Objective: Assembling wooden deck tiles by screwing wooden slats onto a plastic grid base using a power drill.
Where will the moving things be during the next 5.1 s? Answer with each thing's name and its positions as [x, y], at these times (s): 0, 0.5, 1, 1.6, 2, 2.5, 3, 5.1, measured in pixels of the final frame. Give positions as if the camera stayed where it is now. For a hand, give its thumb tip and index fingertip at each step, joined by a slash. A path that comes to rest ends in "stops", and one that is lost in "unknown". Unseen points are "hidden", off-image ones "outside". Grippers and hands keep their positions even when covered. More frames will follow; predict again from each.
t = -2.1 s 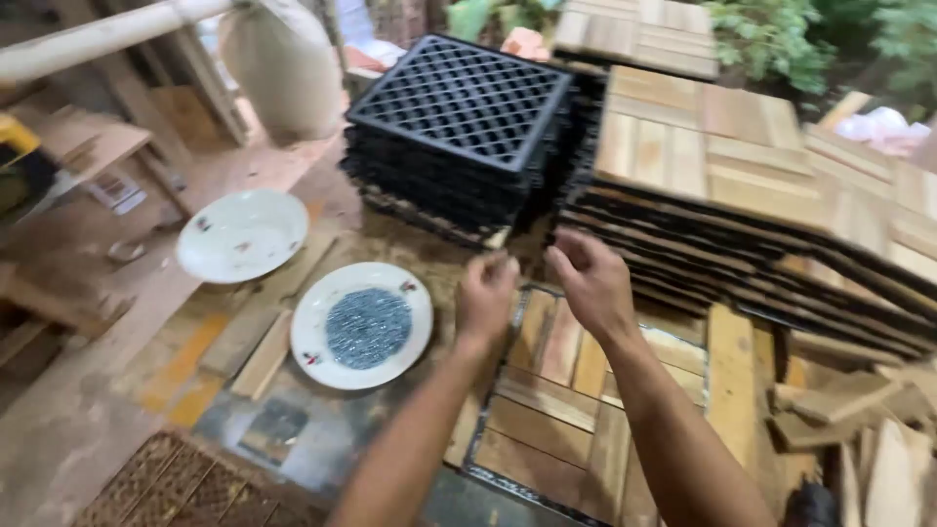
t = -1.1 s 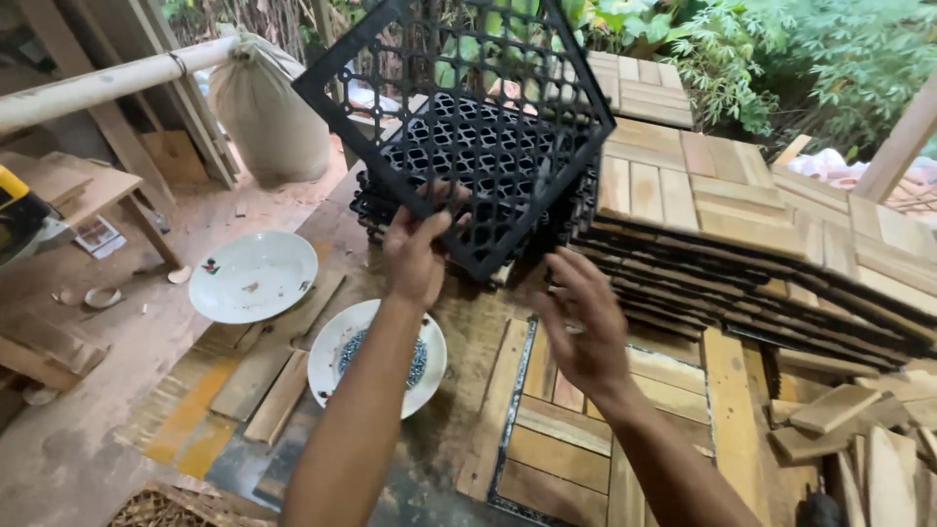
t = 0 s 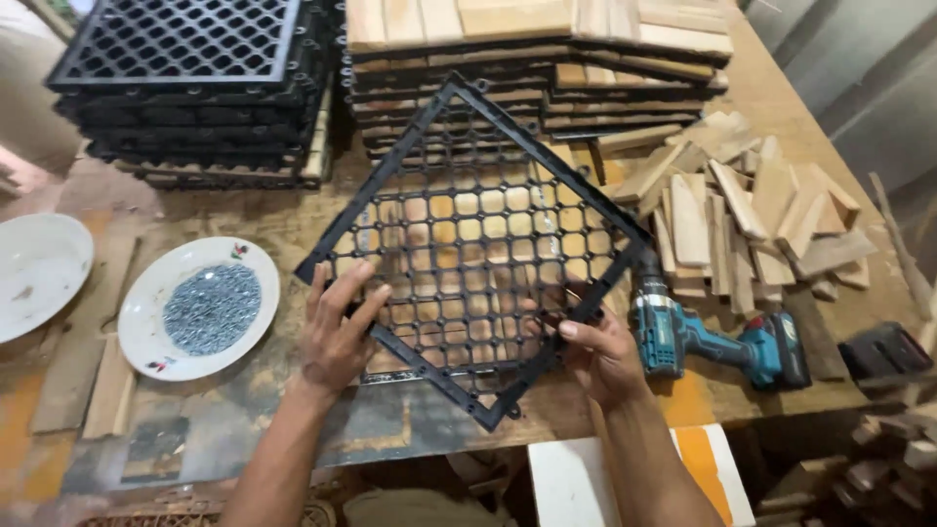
black plastic grid base: [471, 249] [474, 229] [404, 176] [452, 287] [456, 280] [460, 276] [459, 269] [464, 282]
left hand: [368, 308]/[391, 287] [361, 380]/[380, 322] [318, 294]/[314, 270] [358, 253]/[347, 248] [374, 246]/[364, 240] [386, 247]/[371, 240] [385, 241]/[375, 244] [432, 256]/[399, 220]
right hand: [555, 328]/[556, 292] [541, 328]/[550, 287] [607, 345]/[590, 267] [564, 346]/[568, 306] [561, 333]/[567, 298] [564, 334]/[570, 303] [559, 320]/[562, 292] [541, 307]/[561, 272]

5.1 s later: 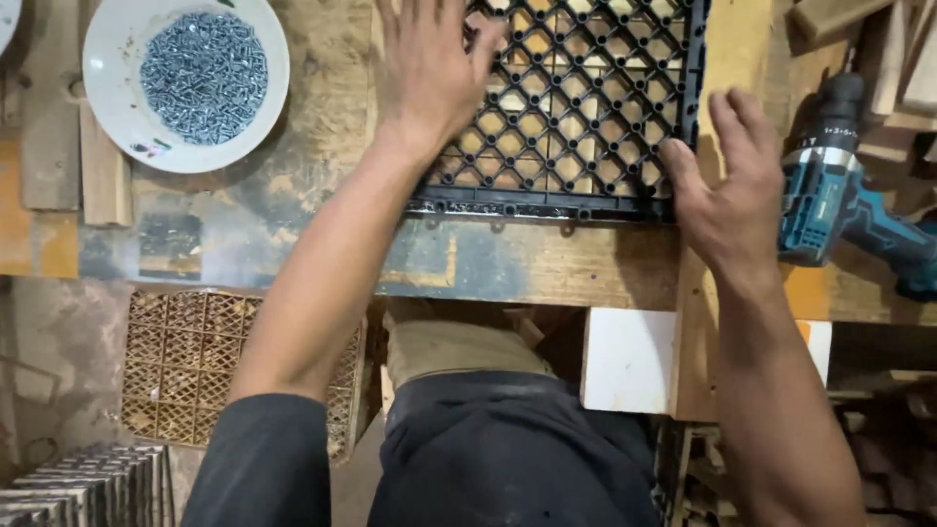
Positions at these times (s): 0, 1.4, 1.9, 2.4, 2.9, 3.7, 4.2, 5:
black plastic grid base: [556, 88] [546, 49] [547, 45] [547, 51] [551, 57] [552, 49] [553, 53] [548, 47]
left hand: [517, 36]/outside [506, 60]/outside [511, 60]/outside [442, 19]/outside [426, 17]/[406, 16] [414, 9]/[399, 16] [423, 12]/[400, 17] [421, 15]/[401, 15]
right hand: [664, 144]/[712, 91] [583, 124]/[614, 51] [580, 122]/[608, 61] [574, 107]/[601, 45] [572, 105]/[601, 46] [575, 110]/[604, 41] [576, 111]/[602, 47] [575, 119]/[600, 56]

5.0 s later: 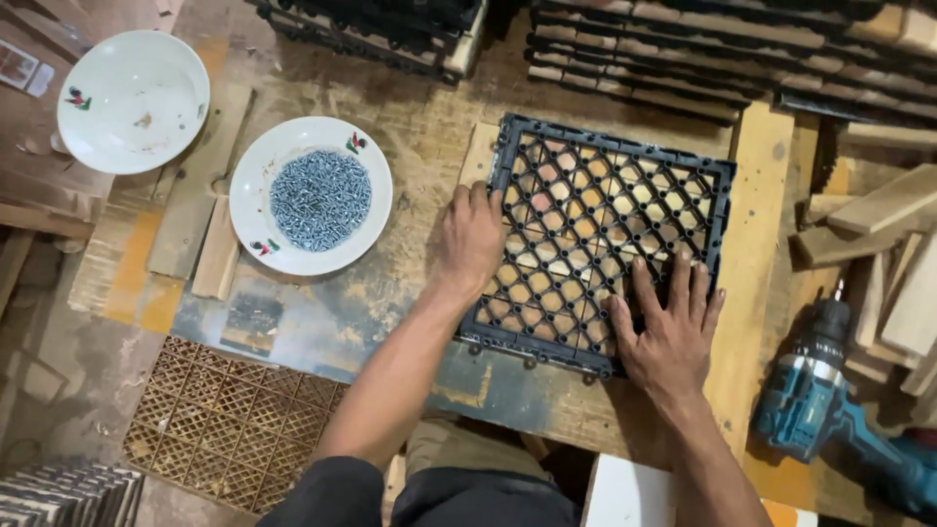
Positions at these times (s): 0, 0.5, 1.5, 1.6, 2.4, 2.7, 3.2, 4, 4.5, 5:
left hand: [502, 196]/[485, 189] [501, 194]/[485, 185] [551, 207]/[540, 170] [577, 226]/[560, 182] [611, 210]/[569, 148] [627, 193]/[572, 133] [621, 171]/[573, 129] [612, 177]/[572, 132] [595, 207]/[551, 147] [562, 162]/[516, 122]
right hand: [611, 300]/[638, 258] [610, 298]/[631, 257] [550, 283]/[572, 245] [564, 285]/[590, 241] [644, 247]/[703, 217] [649, 195]/[699, 164] [655, 180]/[688, 149] [597, 279]/[643, 232] [604, 273]/[656, 223] [625, 223]/[662, 187]

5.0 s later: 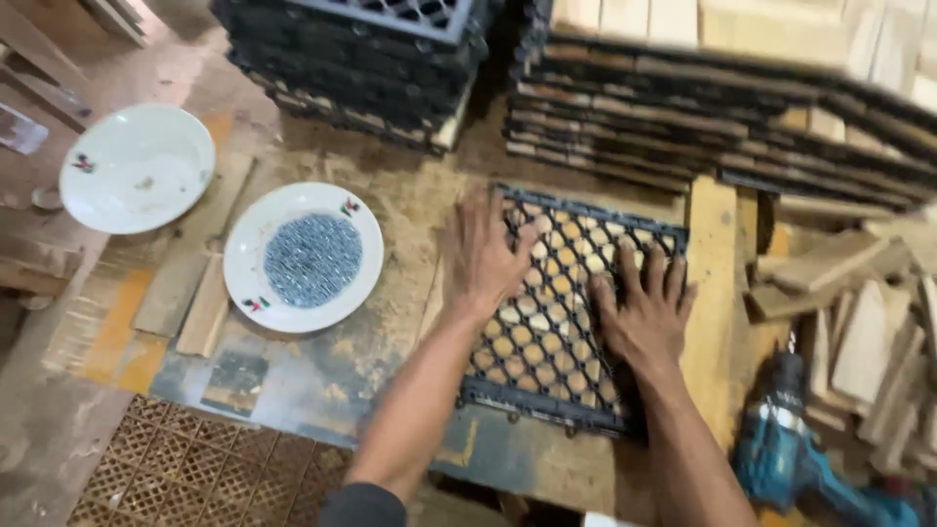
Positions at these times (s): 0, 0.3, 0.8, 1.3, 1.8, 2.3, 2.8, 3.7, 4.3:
left hand: [537, 228]/[495, 192] [503, 193]/[481, 191] [503, 193]/[491, 202] [493, 205]/[489, 208] [490, 203]/[466, 193] [493, 200]/[481, 205] [492, 203]/[465, 190] [492, 208]/[483, 204] [497, 222]/[481, 206]
right hand: [595, 282]/[627, 251] [594, 278]/[624, 249] [599, 287]/[628, 255] [598, 285]/[626, 252] [599, 283]/[628, 244] [566, 248]/[581, 218] [490, 199]/[506, 185] [637, 260]/[670, 230] [606, 297]/[632, 268]

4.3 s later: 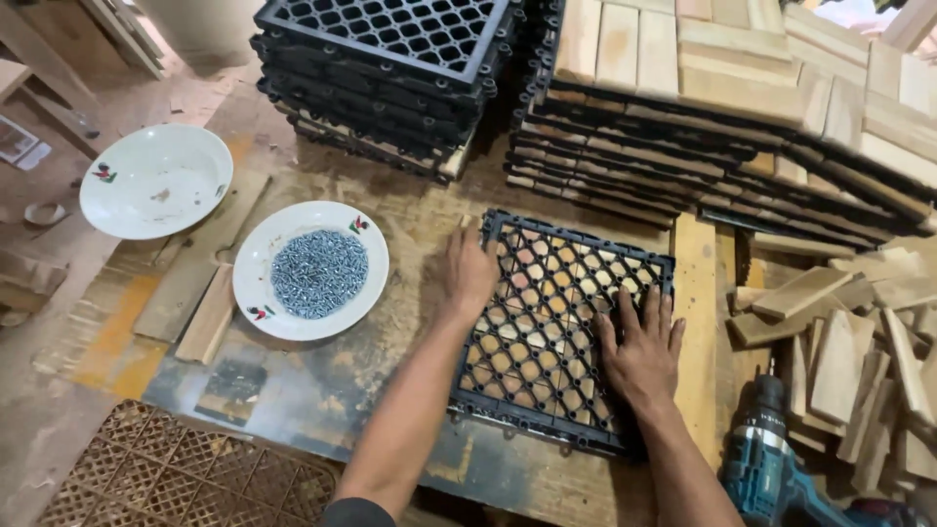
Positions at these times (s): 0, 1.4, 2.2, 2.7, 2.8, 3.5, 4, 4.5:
left hand: [496, 245]/[480, 231] [577, 317]/[555, 309] [568, 345]/[560, 329] [560, 205]/[540, 181] [534, 157]/[497, 117] [501, 204]/[482, 194] [509, 227]/[498, 211] [497, 225]/[484, 215]
right hand: [598, 317]/[621, 292] [501, 181]/[504, 162] [539, 173]/[552, 137] [593, 285]/[617, 262] [594, 284]/[618, 260] [595, 285]/[614, 259] [599, 302]/[615, 274] [612, 322]/[632, 289]

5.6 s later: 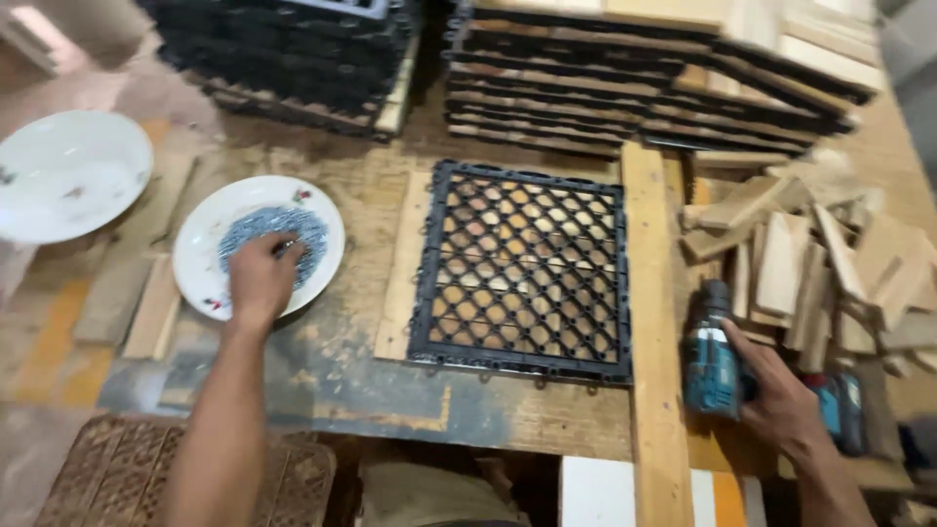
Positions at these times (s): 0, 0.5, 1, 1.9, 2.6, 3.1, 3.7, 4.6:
teal cordless drill: [747, 378] [733, 348] [597, 304] [580, 282] [483, 175] [465, 153] [442, 135] [519, 202]
handful of small screws: [283, 247] [268, 242] [367, 246] [445, 264] hidden hidden hidden hidden
left hand: [299, 247]/[296, 239] [265, 214]/[271, 212] [382, 216]/[380, 213] [460, 225]/[473, 242] [450, 218]/[444, 219] [436, 224]/[438, 224] [443, 220]/[441, 223] [445, 225]/[431, 224]
right hand: [721, 401]/[728, 324] [701, 355]/[725, 280] [584, 318]/[611, 237] [586, 276]/[599, 242] [502, 209]/[523, 212] [496, 189]/[508, 179] [481, 175]/[493, 163] [516, 216]/[533, 207]

